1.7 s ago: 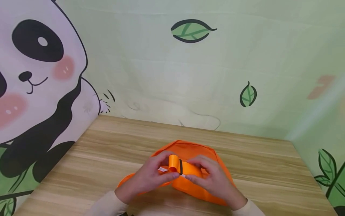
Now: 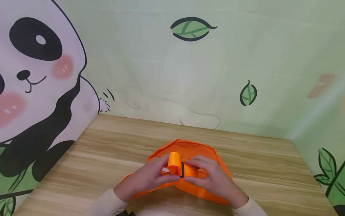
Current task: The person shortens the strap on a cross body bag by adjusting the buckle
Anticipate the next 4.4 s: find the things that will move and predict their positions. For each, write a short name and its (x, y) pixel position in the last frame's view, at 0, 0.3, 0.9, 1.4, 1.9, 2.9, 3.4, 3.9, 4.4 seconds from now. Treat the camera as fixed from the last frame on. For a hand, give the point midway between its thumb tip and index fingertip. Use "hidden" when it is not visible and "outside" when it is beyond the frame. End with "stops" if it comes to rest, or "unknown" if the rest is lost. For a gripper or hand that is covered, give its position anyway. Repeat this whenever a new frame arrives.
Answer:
left hand: (177, 169) (179, 172) (176, 175) (163, 172) (150, 171) (180, 170) (178, 165) stops
right hand: (181, 167) (179, 168) (184, 169) (190, 168) (193, 168) (184, 168) (186, 165) (187, 166) (184, 167)

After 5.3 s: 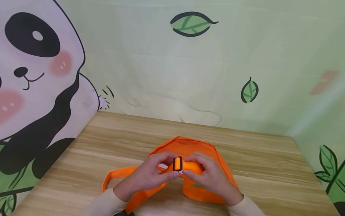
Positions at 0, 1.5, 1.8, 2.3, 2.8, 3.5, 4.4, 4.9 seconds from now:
left hand: (178, 162) (173, 160) (173, 160) (175, 159) (173, 156) (174, 158) stops
right hand: (180, 163) (182, 165) (180, 164) (179, 162) (187, 160) (185, 157) (177, 162) (179, 162)

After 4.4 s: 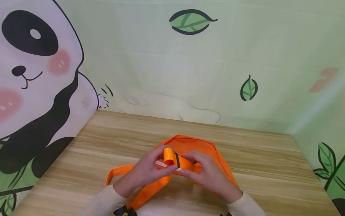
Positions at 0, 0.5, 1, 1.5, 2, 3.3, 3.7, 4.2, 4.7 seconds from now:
orange cross body bag with strap: (185, 160) (185, 159) (185, 151) stops
left hand: (174, 157) (174, 159) (178, 161) (178, 167) (175, 167) (152, 161) (163, 164) (181, 163) (177, 160)
right hand: (177, 160) (179, 161) (178, 162) (179, 162) (182, 165) (193, 163) (189, 162) (184, 161) (189, 159)

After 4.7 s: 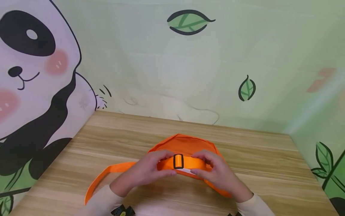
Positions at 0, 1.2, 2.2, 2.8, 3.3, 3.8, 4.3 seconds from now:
right hand: (187, 160) (180, 160) (177, 160) (177, 162) (182, 162) (177, 162) (178, 161)

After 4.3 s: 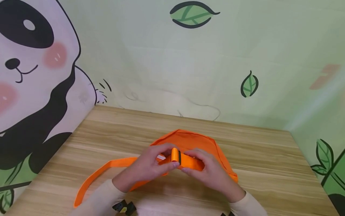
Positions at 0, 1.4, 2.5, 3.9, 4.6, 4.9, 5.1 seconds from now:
left hand: (177, 156) (179, 154) (178, 154) (181, 163) (171, 158) (165, 157) (162, 157)
right hand: (179, 158) (181, 158) (190, 158) (186, 160) (192, 160) (195, 159) (196, 160)

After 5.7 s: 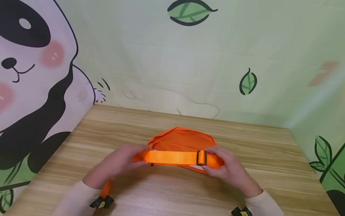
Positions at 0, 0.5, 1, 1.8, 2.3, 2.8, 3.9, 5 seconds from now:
left hand: (150, 154) (155, 156) (181, 156) (186, 155) (190, 156) (191, 156) (189, 155) (187, 157)
right hand: (199, 156) (199, 157) (196, 156) (198, 157) (195, 156) (191, 156) stops

